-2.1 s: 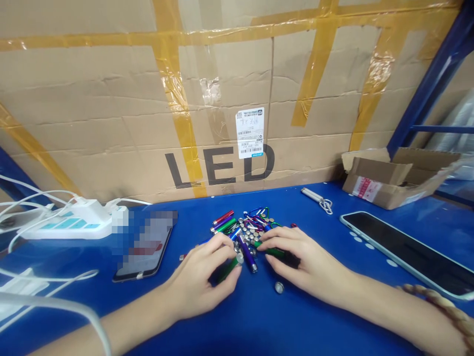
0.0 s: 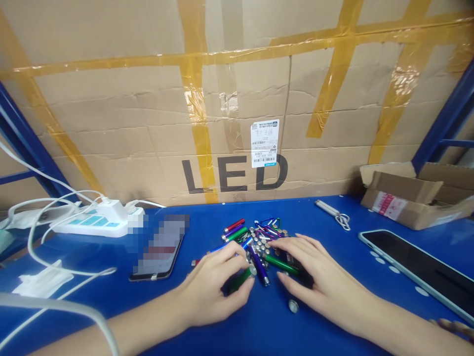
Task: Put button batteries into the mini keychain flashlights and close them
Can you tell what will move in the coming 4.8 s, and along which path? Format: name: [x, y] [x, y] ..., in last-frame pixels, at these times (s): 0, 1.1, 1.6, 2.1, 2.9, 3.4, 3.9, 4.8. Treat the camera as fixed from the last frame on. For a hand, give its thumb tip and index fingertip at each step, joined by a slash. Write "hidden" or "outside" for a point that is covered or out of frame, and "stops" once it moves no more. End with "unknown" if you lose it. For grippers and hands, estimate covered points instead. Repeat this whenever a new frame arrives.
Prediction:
green mini flashlight body: [238, 281] [238, 280] [239, 278] [238, 279] [239, 280] [239, 280] [241, 277] [249, 282]
silver button battery: hidden hidden hidden hidden hidden hidden [282, 244] [264, 285]
left hand: [249, 275]/[250, 278] [249, 275]/[252, 278] [249, 275]/[252, 278] [250, 275]/[253, 277] [249, 276]/[251, 279] [249, 276]/[251, 279] [252, 276]/[254, 277] [261, 291]/[263, 286]
right hand: [279, 271]/[268, 246] [283, 261]/[272, 255] [283, 261]/[274, 257] [286, 253]/[276, 251] [285, 255]/[279, 254] [284, 260]/[282, 258] [285, 249]/[284, 248] [284, 296]/[264, 292]

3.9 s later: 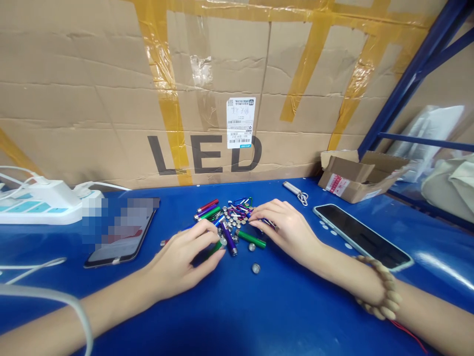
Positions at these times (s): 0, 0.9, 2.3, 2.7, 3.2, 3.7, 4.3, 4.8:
green mini flashlight body: [209, 251] [216, 255] [211, 252] [211, 252] [212, 251] [211, 250] [205, 249] [217, 256]
silver button battery: [249, 220] [229, 254] hidden hidden hidden hidden hidden hidden
silver button battery: hidden hidden hidden hidden hidden hidden [248, 230] [235, 257]
left hand: [219, 249]/[221, 250] [226, 261]/[230, 257] [222, 254]/[225, 249] [222, 253]/[226, 251] [222, 254]/[224, 251] [223, 252]/[224, 250] [221, 250]/[219, 248] [224, 260]/[229, 256]
right hand: [252, 223]/[251, 223] [245, 261]/[228, 260] [245, 243]/[235, 227] [251, 228]/[243, 225] [250, 232]/[242, 227] [250, 232]/[244, 229] [250, 230]/[248, 229] [250, 259]/[234, 261]

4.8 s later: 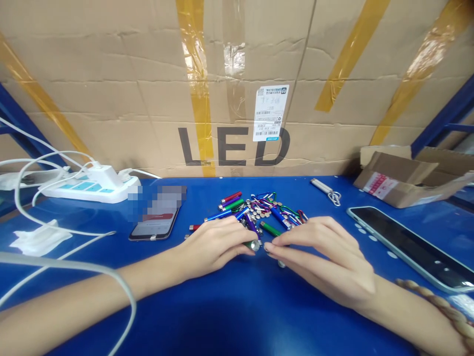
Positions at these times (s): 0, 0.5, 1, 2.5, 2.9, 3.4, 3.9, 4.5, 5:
green mini flashlight body: [245, 244] [248, 251] [246, 245] [235, 241] stops
silver button battery: [267, 246] [256, 249] hidden hidden hidden hidden hidden hidden hidden
left hand: [253, 248]/[257, 246] [255, 256]/[257, 248] [255, 252]/[254, 244] [247, 241]/[249, 237] stops
right hand: [282, 251]/[267, 250] [275, 261]/[260, 259] [273, 254]/[267, 246] [281, 226]/[268, 219] [279, 226]/[267, 225] [283, 221]/[273, 227] stops

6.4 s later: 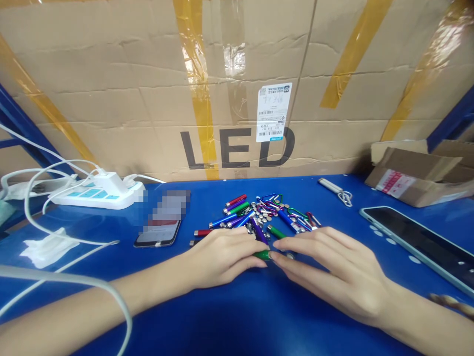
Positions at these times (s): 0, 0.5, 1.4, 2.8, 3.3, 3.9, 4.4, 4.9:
green mini flashlight body: [260, 255] [260, 255] [252, 254] [255, 253] [268, 277] [272, 282] [266, 272] [263, 257]
silver flashlight end cap: hidden hidden hidden [272, 252] [278, 278] [281, 284] [279, 274] [274, 259]
left hand: [267, 264]/[268, 253] [265, 261]/[268, 254] [265, 263]/[265, 254] [265, 262]/[265, 250] [271, 289]/[259, 272] [270, 285]/[260, 283] [265, 271]/[264, 274] [265, 259]/[267, 258]
right hand: [290, 262]/[275, 260] [283, 269]/[276, 265] [279, 242]/[271, 237] [289, 249]/[277, 257] [278, 276]/[282, 283] [278, 278]/[286, 299] [276, 274]/[281, 293] [275, 259]/[278, 275]

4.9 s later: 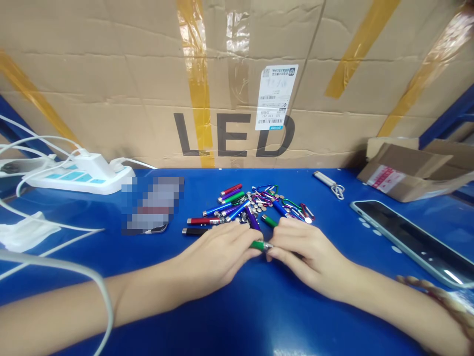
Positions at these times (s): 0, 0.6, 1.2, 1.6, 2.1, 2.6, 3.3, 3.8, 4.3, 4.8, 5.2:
green mini flashlight body: [256, 245] [264, 260] [253, 243] [244, 234] [244, 236] [248, 240] [248, 244] [249, 245] [251, 246] stops
silver flashlight end cap: [267, 247] [275, 262] [271, 241] [285, 213] hidden hidden hidden hidden hidden hidden hidden
silver flashlight end cap: [277, 235] [277, 235] [277, 235] [277, 235] [277, 235] [276, 232] [275, 228] [278, 229] [275, 230] [272, 227] [273, 226]
left hand: [259, 248]/[260, 246] [261, 260]/[262, 254] [257, 245]/[259, 240] [250, 235]/[251, 232] [252, 239]/[254, 233] [256, 245]/[257, 238] [258, 251]/[258, 241] [257, 249]/[258, 243] [259, 249]/[261, 243] [260, 249]/[261, 243] [263, 255]/[264, 243]
right hand: [268, 247]/[271, 262] [275, 262]/[277, 277] [276, 243]/[280, 257] [284, 214]/[303, 232] [276, 238]/[277, 234] [276, 233]/[270, 232] [272, 232]/[271, 227] stops

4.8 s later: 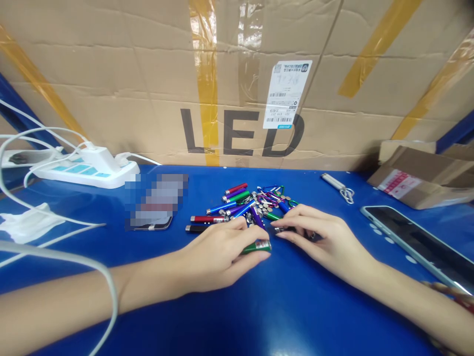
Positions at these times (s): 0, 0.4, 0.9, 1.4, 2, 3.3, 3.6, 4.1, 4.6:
green mini flashlight body: [256, 247] [258, 249] [256, 250] [257, 250] [254, 250] [259, 245] [269, 271] [267, 273] [264, 261]
silver flashlight end cap: [278, 229] [279, 228] [278, 224] [275, 240] [273, 237] [279, 246] [286, 274] [285, 281] [281, 261]
left hand: [266, 252]/[267, 245] [269, 259]/[269, 246] [267, 258]/[268, 246] [267, 259]/[267, 247] [268, 258]/[264, 251] [265, 253]/[269, 241] [268, 274]/[273, 266] [259, 275]/[265, 272] [265, 267]/[268, 262]
right hand: [283, 231]/[274, 228] [280, 232]/[276, 228] [285, 226]/[274, 224] [286, 245]/[278, 246] [286, 238]/[278, 241] [291, 245]/[284, 253] [288, 266]/[290, 276] [282, 273]/[290, 289] [282, 260]/[281, 265]

